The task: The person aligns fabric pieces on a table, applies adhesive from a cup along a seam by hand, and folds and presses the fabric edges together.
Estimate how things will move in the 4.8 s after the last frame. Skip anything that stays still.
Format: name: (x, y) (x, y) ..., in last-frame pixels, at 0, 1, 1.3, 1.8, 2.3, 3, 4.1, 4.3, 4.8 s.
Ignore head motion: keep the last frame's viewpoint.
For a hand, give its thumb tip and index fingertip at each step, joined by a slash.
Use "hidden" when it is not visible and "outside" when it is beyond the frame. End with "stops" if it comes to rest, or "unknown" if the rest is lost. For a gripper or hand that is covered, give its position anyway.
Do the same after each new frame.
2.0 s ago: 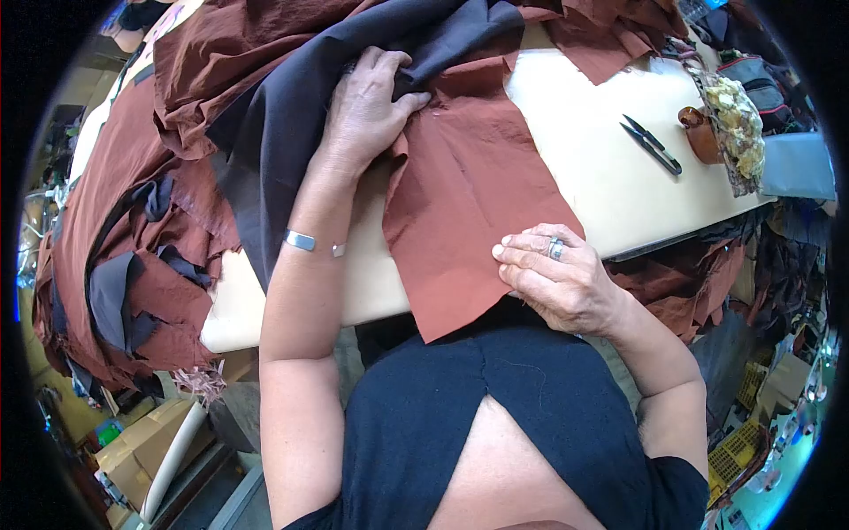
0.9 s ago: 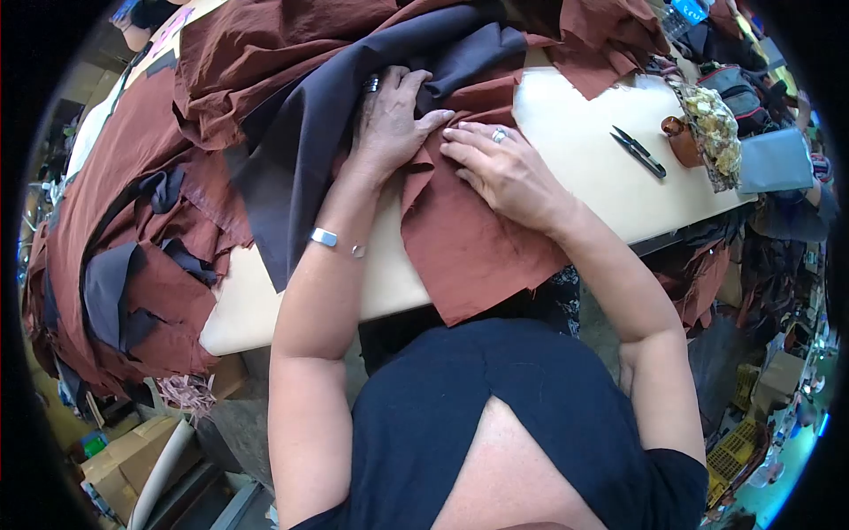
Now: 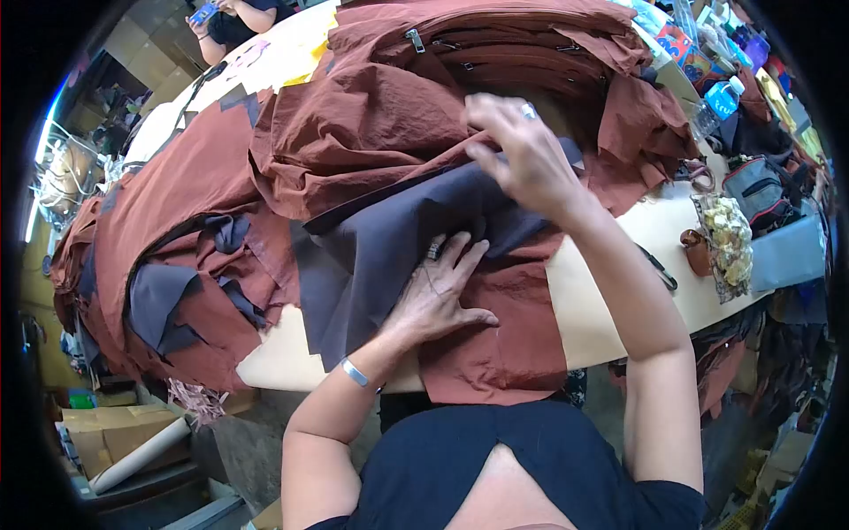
rust fabric piece with navy lining: (418, 225) (474, 167) (385, 184) (403, 232) (416, 242) (410, 252) (364, 273) (389, 281) (400, 239)
left hand: (491, 318)/(483, 242) (435, 278)/(440, 253) (328, 244)/(331, 216) (352, 256)/(352, 242) (354, 273)/(355, 260) (293, 358)/(291, 347) (254, 227)/(252, 220) (263, 187)/(263, 179) (241, 186)/(215, 159)
right hand: (470, 150)/(470, 120) (688, 153)/(694, 123) (509, 279)/(506, 240) outside outside/(203, 34) (549, 152)/(539, 126) (492, 295)/(486, 258) (422, 356)/(410, 307) (570, 245)/(564, 219)

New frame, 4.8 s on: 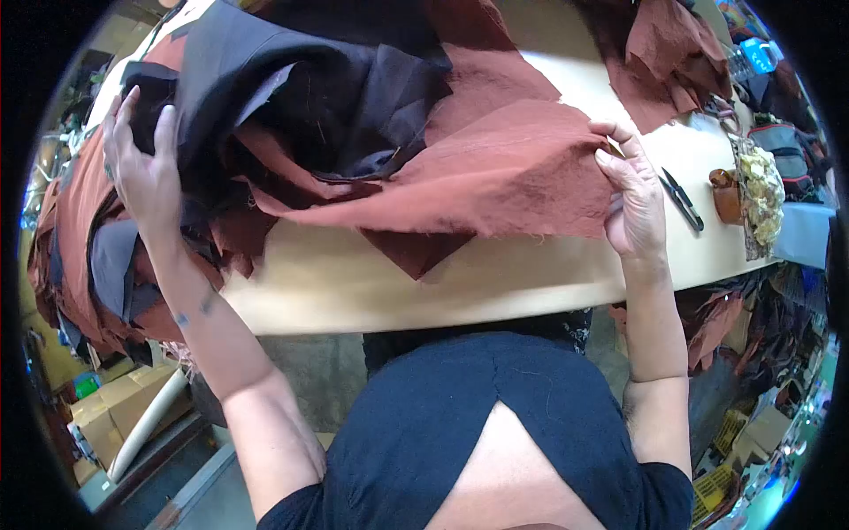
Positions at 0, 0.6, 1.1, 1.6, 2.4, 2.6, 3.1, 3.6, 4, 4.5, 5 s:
rust fabric piece with navy lining: (371, 132) (365, 142) (371, 151) (369, 145) (370, 151) (337, 159) (265, 110) (378, 117) stops
cardboard piece covered in dried glue: (759, 193) (759, 193) (759, 193) (759, 193) (759, 193) (759, 193) (759, 193) (759, 191) (756, 183) (775, 192) (785, 223)
left hand: (171, 106)/(139, 84) (372, 163)/(393, 158) (421, 124)/(433, 133) (445, 217)/(457, 153) (288, 179)/(277, 135) (179, 211)/(176, 190) unknown
right hand: (601, 156)/(594, 123) (582, 163)/(582, 151) (583, 131)/(565, 130) (587, 136)/(569, 136) (649, 402)/(642, 385) (535, 356)/(533, 333) (536, 303)/(513, 287) (762, 187)/(795, 177) (758, 185)/(777, 169) (770, 189)/(790, 176) (803, 216)/(793, 201)

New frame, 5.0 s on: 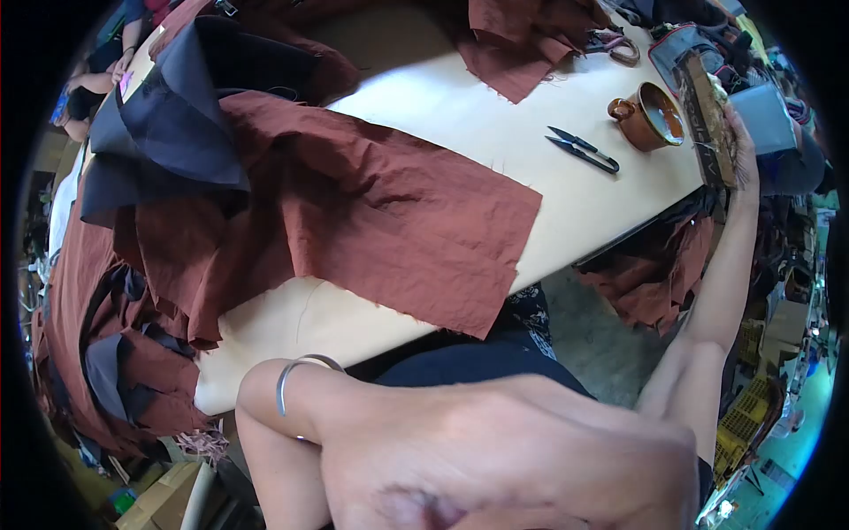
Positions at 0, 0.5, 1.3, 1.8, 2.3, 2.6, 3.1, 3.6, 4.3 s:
rust fabric piece with navy lining: (279, 192) (279, 192) (279, 192) (279, 192) (294, 194) (295, 194) (289, 190) (295, 197) (282, 76)
cardboard piece covered in dried glue: (708, 122) (778, 160) (691, 128) (678, 134) stops
brown ceramic glue cup: (650, 118) (650, 118) (650, 118) (645, 118) (600, 110) stops
left hand: outside (290, 244)/(299, 232) (349, 244)/(349, 233) (341, 274)/(334, 222) (327, 259)/(323, 252) (325, 264)/(318, 257) (338, 268)/(329, 258) (269, 248)/(255, 220) (265, 23)/(256, 5)
right hand: (730, 106)/(715, 96) (782, 160)/(767, 144) (680, 115)/(705, 107) (644, 121)/(658, 75) (596, 121)/(612, 60) (593, 112)/(614, 51) (458, 262)/(455, 185) (448, 166)/(451, 142) (358, 60)/(315, 35)

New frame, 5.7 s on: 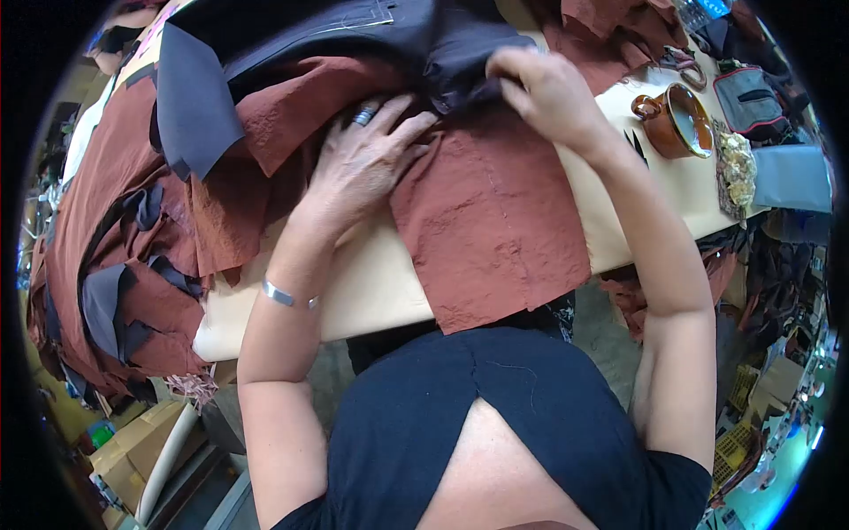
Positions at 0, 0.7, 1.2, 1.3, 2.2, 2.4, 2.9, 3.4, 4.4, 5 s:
left hand: (422, 149)/(429, 117) (445, 138)/(441, 77) (439, 135)/(462, 93) (437, 134)/(462, 103) (416, 126)/(438, 93) (417, 130)/(442, 78) (420, 126)/(444, 70) (420, 124)/(443, 69) (414, 109)/(443, 68) (415, 110)/(434, 68)
right hand: (502, 80)/(493, 63) (478, 157)/(470, 117) (520, 125)/(527, 69) (618, 110)/(635, 67) (693, 171)/(708, 149) (657, 145)/(663, 138) (474, 118)/(450, 101) (479, 137)/(453, 128) (502, 223)/(478, 212) (508, 299)/(495, 277)

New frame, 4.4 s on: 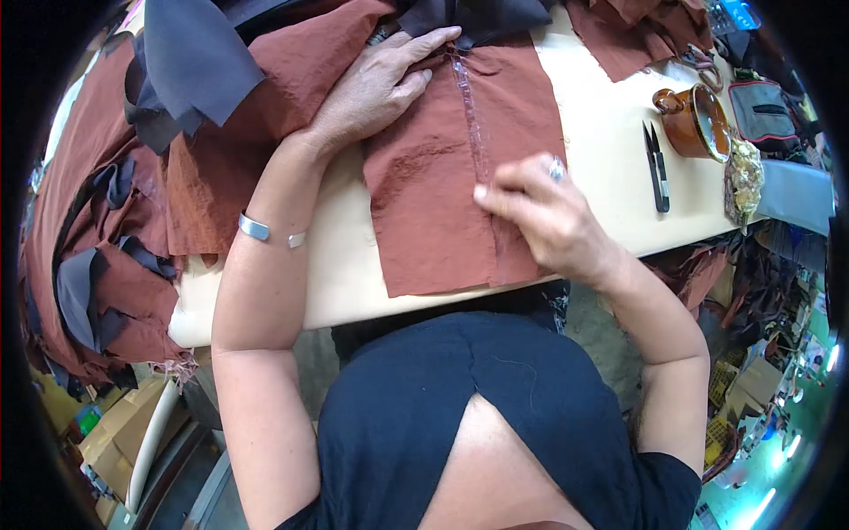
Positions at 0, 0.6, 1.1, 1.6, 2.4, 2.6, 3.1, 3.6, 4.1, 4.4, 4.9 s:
rust fabric piece with navy lining: (365, 99) (365, 103) (377, 69) (364, 55) (335, 61) (328, 55) (321, 63) (346, 64) (347, 69) (347, 78) (351, 91)
left hand: (418, 73)/(456, 31) (420, 74)/(445, 30) (422, 74)/(454, 29) (427, 81)/(456, 36) (435, 78)/(456, 33) (439, 79)/(457, 34) (426, 70)/(443, 29) (405, 59)/(434, 27) (398, 53)/(432, 25) stops
right hand: (512, 207)/(486, 192) (511, 290)/(500, 266) (564, 266)/(546, 249) (695, 162)/(713, 134) (596, 133)/(589, 96) (487, 100)/(466, 56) (487, 102)/(465, 51) (483, 92)/(469, 69) (479, 84)/(449, 69) (501, 114)/(465, 104) (503, 143)/(473, 134)

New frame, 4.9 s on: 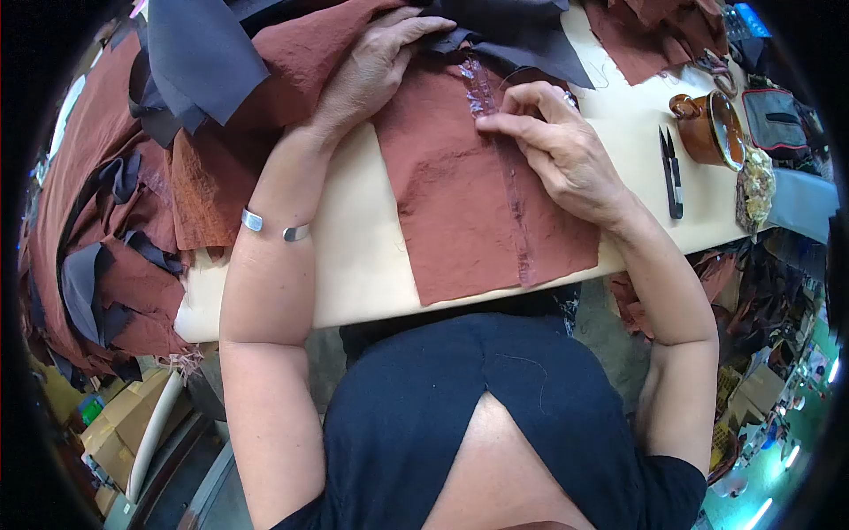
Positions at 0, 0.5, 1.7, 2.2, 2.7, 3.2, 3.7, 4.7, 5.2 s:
rust fabric piece with navy lining: (365, 86) (366, 99) (368, 103) (371, 91) (310, 86) (385, 21) (280, 61) (213, 138) (285, 102)
left hand: (413, 46)/(444, 19) (419, 42)/(447, 25) (410, 40)/(442, 24) (416, 44)/(461, 18) (426, 63)/(469, 48) (474, 87)/(486, 77) (77, 126)/(77, 125) (136, 207)/(134, 165) (162, 110)/(167, 78)
right hand: (521, 145)/(490, 134) (529, 183)/(499, 167) (518, 263)/(526, 267) (536, 293)/(526, 291) unknown

